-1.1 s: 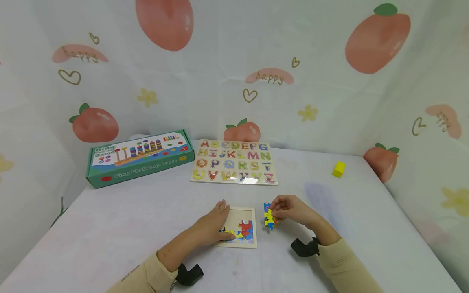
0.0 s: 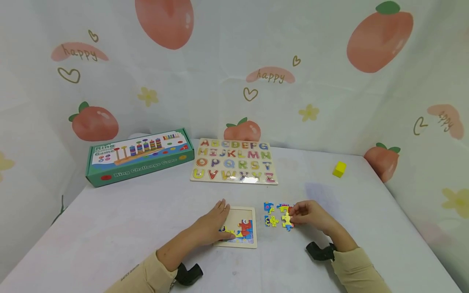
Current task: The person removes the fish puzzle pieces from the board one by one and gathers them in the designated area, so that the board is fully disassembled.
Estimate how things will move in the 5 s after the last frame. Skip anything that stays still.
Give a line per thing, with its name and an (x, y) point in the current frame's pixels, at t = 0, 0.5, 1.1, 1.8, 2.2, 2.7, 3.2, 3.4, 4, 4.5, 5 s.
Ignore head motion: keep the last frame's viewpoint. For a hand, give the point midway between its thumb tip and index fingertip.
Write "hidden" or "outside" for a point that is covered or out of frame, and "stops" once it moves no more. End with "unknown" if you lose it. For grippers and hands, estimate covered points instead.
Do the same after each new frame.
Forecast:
red puzzle piece with eye: (246, 225) (246, 225) (246, 225) (246, 225) (246, 225) (246, 225) (245, 224) (245, 225) (246, 224) (248, 219) (273, 217)
right hand: (288, 220) (288, 222) (288, 222) (276, 218) (255, 218) (244, 223) (243, 225) (243, 225) (247, 224) (249, 217) (274, 214)

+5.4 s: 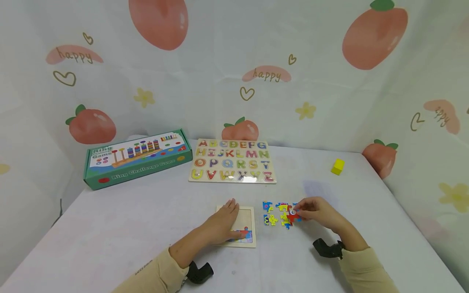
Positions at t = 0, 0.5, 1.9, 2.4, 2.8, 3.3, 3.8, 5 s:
red puzzle piece with eye: (293, 215) (301, 217) stops
right hand: (293, 214) (304, 216) (301, 220) (301, 221) (302, 220) (298, 211) (276, 211) (224, 234)

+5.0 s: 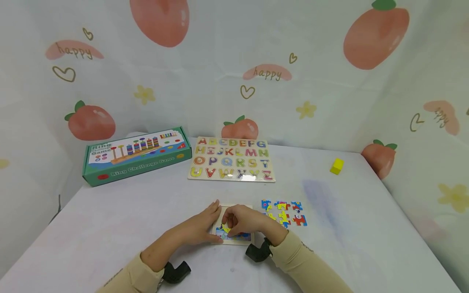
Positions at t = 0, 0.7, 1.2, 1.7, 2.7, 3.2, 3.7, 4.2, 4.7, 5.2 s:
blue corner puzzle piece with pink spot: (221, 232) (221, 231) (221, 231) (234, 226) (269, 234) stops
right hand: (223, 232) (223, 233) (220, 229) (234, 221) (268, 230) (268, 232) (269, 233) (270, 238) stops

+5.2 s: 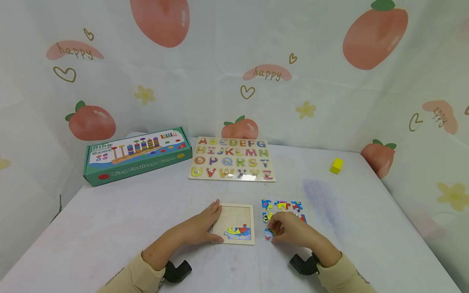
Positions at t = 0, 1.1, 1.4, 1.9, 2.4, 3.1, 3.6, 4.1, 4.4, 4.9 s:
blue and yellow edge puzzle piece: (233, 233) (232, 233) (232, 234) (231, 234) (233, 232) (263, 229) (284, 232) (288, 236) stops
right hand: (269, 238) (231, 235) (231, 237) (230, 236) (232, 232) (262, 227) (285, 233) (289, 235) stops

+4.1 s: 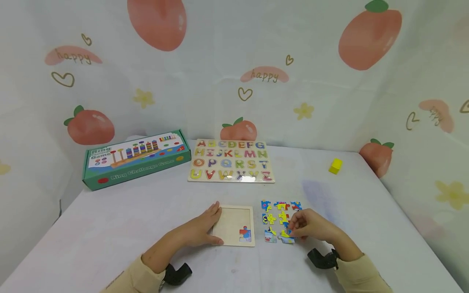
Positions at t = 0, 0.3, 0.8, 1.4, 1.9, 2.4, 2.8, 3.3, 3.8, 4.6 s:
blue and red corner puzzle piece: (245, 234) (245, 234) (245, 234) (245, 234) (245, 234) (245, 236) (246, 236) (244, 235) (270, 231) (305, 236)
right hand: (289, 235) (289, 235) (288, 236) (268, 230) (245, 230) (243, 233) (243, 232) (243, 229) (269, 226) (304, 230)

